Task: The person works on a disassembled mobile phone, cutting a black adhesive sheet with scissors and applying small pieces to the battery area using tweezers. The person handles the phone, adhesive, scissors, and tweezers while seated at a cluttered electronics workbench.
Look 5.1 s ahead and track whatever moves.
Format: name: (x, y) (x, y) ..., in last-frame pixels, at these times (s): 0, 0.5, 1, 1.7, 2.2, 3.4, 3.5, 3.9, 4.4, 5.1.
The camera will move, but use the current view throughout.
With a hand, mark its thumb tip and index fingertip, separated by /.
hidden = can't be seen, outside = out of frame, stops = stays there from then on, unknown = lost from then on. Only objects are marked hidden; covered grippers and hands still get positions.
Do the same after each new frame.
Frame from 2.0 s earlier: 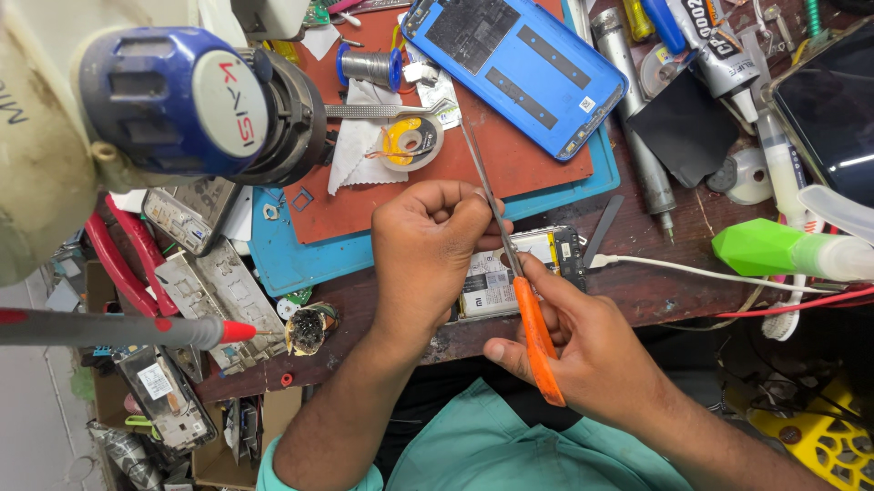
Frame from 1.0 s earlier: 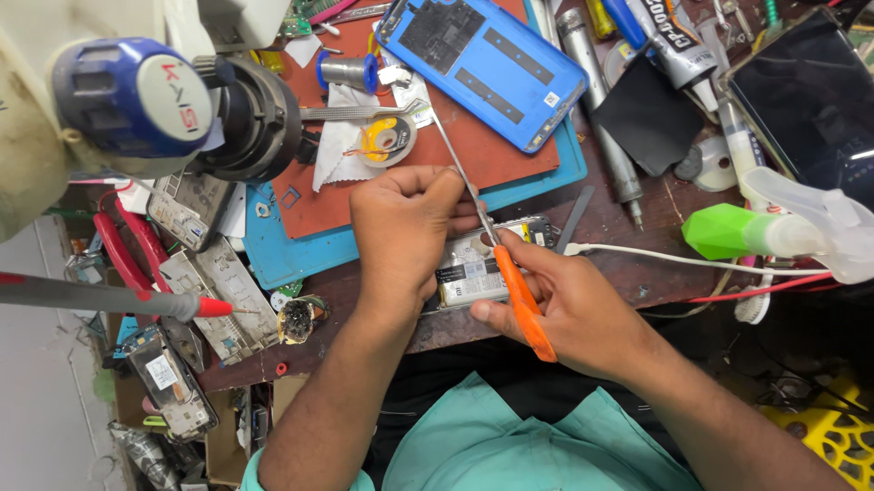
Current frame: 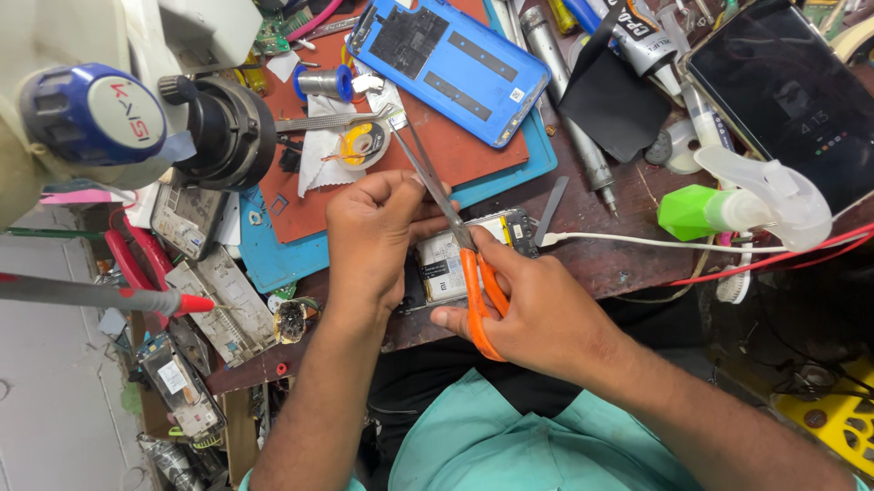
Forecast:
orange-handled scissors: (466, 245) (468, 243) (452, 258) (448, 262) (451, 259) (455, 254) (456, 255) (490, 282) (556, 335) (542, 361)
tiny piece of black adhesive: (419, 181) (421, 180) (407, 195) (402, 195) (406, 191) (413, 185) (414, 185) hidden hidden hidden
left hand: (419, 176)/(435, 185) (419, 174)/(434, 185) (401, 192)/(416, 199) (398, 191)/(415, 200) (402, 191)/(413, 198) (408, 182)/(419, 192) (408, 182)/(419, 192) (400, 232)/(415, 240) (341, 326)/(353, 322) (341, 346)/(329, 347)
right hand: (440, 321)/(472, 227) (441, 317)/(472, 223) (429, 334)/(458, 239) (425, 336)/(454, 242) (428, 334)/(453, 242) (432, 323)/(462, 241) (434, 323)/(462, 242) (477, 354)/(481, 260) (542, 405)/(544, 301) (520, 430)/(530, 330)

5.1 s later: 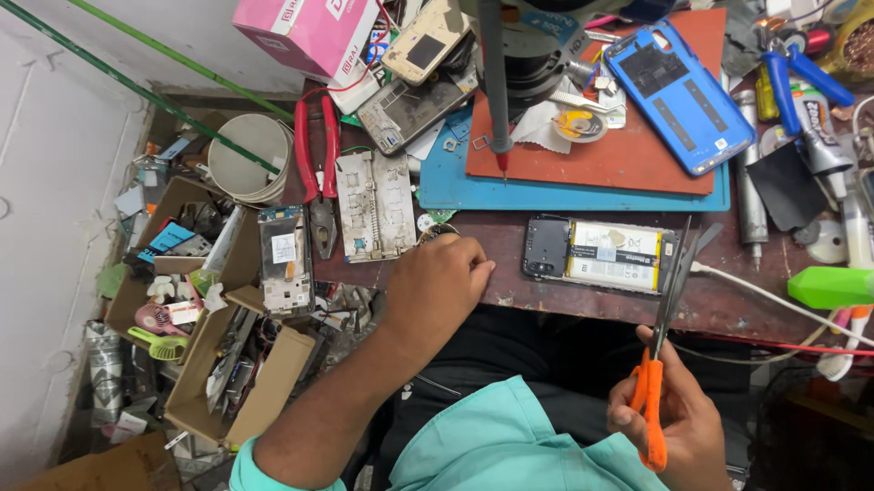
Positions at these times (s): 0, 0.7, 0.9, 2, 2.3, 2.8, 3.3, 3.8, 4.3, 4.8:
orange-handled scissors: (654, 355) (672, 391) (598, 380) (763, 123) (774, 105) (823, 53) (806, 54) (797, 51) (810, 51) (810, 51)
curved metal tweezers: (576, 101) (576, 101) (576, 101) (576, 101) (576, 101) (576, 101) (576, 101) (581, 96) (587, 90) (593, 84)
left hand: (491, 267)/(477, 264) (549, 389)/(559, 381) (536, 397)/(537, 390) (571, 373)/(569, 367) (539, 403)/(544, 391) (536, 383)/(546, 380) (558, 348)/(559, 348) (550, 351)/(553, 345) (548, 356)/(547, 351) (547, 365)/(550, 347)
right hand: (614, 406)/(644, 329) (634, 445)/(693, 346) (586, 461)/(615, 347) (750, 132)/(833, 90) (767, 126)/(842, 81) (798, 93)/(868, 43) (775, 103)/(817, 62) (756, 94)/(799, 40) (598, 82)/outside (633, 104)/(657, 110)

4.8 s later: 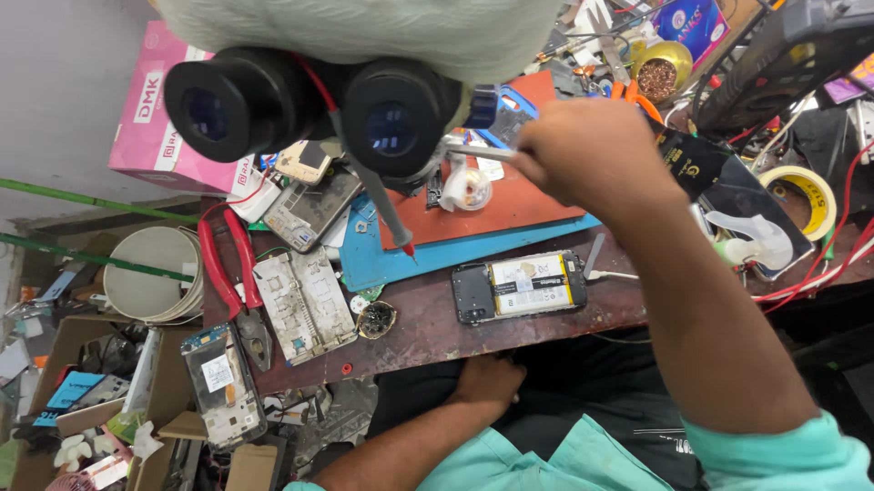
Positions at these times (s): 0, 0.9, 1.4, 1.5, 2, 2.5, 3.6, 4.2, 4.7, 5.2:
curved metal tweezers: (481, 151) (743, 240) (802, 248) (805, 252) (816, 261) (809, 314) (819, 388) (824, 383) (810, 344) (803, 346)
tiny piece of black adhesive: hidden hidden hidden hidden hidden (693, 332) (693, 369) (698, 367) (688, 354) (684, 350)
left hand: (518, 396)/(516, 377) (513, 209)/(512, 214) (526, 201)/(515, 209) (527, 200)/(517, 208) (535, 211)/(525, 208) (646, 328)/(660, 329) (682, 382)/(684, 370) (684, 383)/(686, 371) (685, 372)/(677, 351) (685, 369)/(676, 348)
right hand: (516, 164)/(536, 164) (655, 294)/(667, 257) (704, 286)/(728, 251) (711, 288)/(737, 254) (725, 287)/(753, 261) (753, 329)/(777, 301) (747, 379)/(838, 345) (751, 373)/(839, 345) (753, 357)/(790, 340) (742, 357)/(781, 341)

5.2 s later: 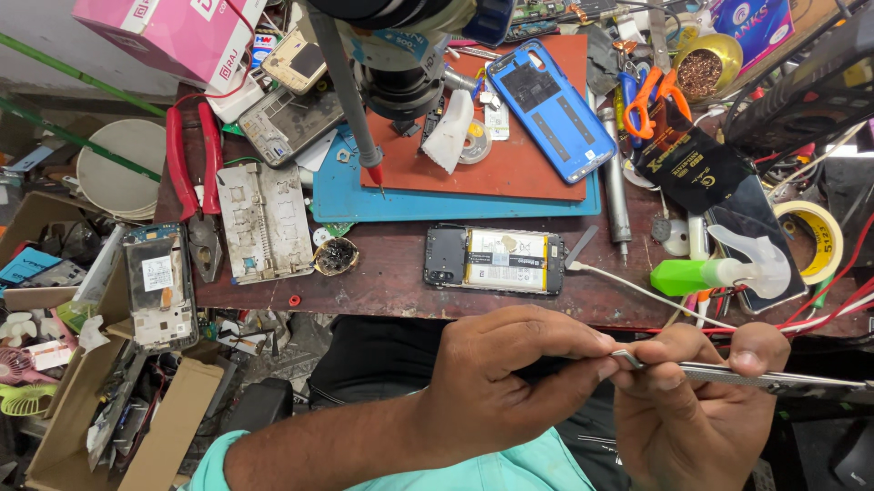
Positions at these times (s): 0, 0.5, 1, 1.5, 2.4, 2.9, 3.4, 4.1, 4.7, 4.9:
orange-handled scissors: (661, 72) (661, 72) (661, 72) (661, 72) (661, 72) (661, 72) (661, 72) (661, 72) (619, 69) (624, 73)
curved metal tweezers: (744, 376) (745, 376) (770, 399) (789, 423) (775, 370) (772, 417) (774, 349) (496, 101) stops
tiny piece of black adhesive: (616, 351) (610, 345) (611, 356) (612, 369) (606, 356) (591, 356) hidden hidden hidden hidden
left hand: (607, 367)/(603, 342) (588, 362)/(593, 348) (599, 367)/(590, 352) (604, 377)/(605, 365) (586, 375)/(589, 352) (573, 367)/(565, 354) (561, 356)/(553, 347) (475, 310)/(468, 304) (452, 307)/(445, 307) (436, 283)/(436, 286)
right hand: (676, 372)/(722, 365) (668, 368)/(712, 365) (701, 372)/(751, 369) (626, 385)/(700, 399) (620, 362)/(687, 371) (609, 367)/(682, 383) (637, 354)/(676, 355) (601, 36)/(606, 55) (585, 60)/(650, 52) (593, 30)/(632, 62)

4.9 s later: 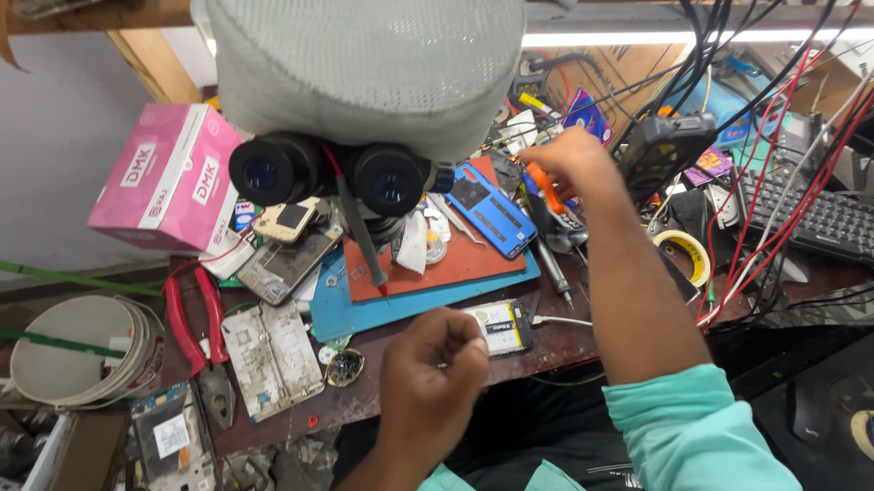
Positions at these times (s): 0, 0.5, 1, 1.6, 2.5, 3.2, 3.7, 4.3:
orange-handled scissors: (538, 175) (529, 341) (534, 374) (538, 326) (535, 305) (530, 305) (531, 305) (553, 299)
tiny piece of black adhesive: hidden hidden hidden hidden (502, 252) (501, 252) (500, 252) (507, 270)
left hand: (479, 348)/(479, 351) (492, 321)/(499, 324) (511, 318)/(517, 323) (485, 284)/(492, 288) (501, 253)/(503, 265) (500, 253)/(498, 267) (500, 253)/(500, 268) (502, 268)/(505, 274)
right hand: (513, 156)/(543, 169) (554, 348)/(532, 316) (560, 427)/(533, 383) (548, 379)/(527, 329) (560, 339)/(521, 317) (547, 342)/(519, 321) (547, 339)/(517, 321) (605, 317)/(535, 326)

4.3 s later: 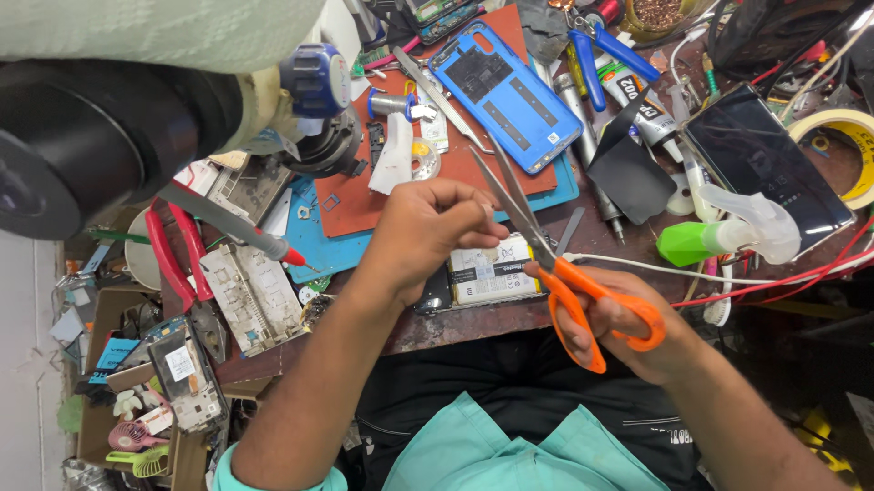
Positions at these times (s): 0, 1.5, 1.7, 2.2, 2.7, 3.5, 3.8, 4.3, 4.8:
orange-handled scissors: (546, 259) (537, 262) (536, 261) (538, 259) (550, 255) (570, 245) (548, 177) (554, 60) (539, 56)
tiny piece of black adhesive: (493, 209) (495, 187) (494, 186) (494, 186) (491, 212) hidden hidden hidden hidden
left hand: (483, 208)/(492, 213) (493, 189)/(494, 206) (493, 187)/(493, 206) (490, 187)/(494, 204) (476, 206)/(486, 211) (430, 283)/(419, 278) (440, 310)/(440, 300) (392, 312)/(385, 301) (400, 314)/(395, 300)
right hand: (616, 298)/(533, 281) (554, 320)/(528, 266) (552, 317)/(528, 267) (561, 305)/(527, 270) (598, 291)/(542, 286) (563, 309)/(587, 228) (531, 241)/(576, 171) (534, 86)/(567, 69) (511, 89)/(561, 19)

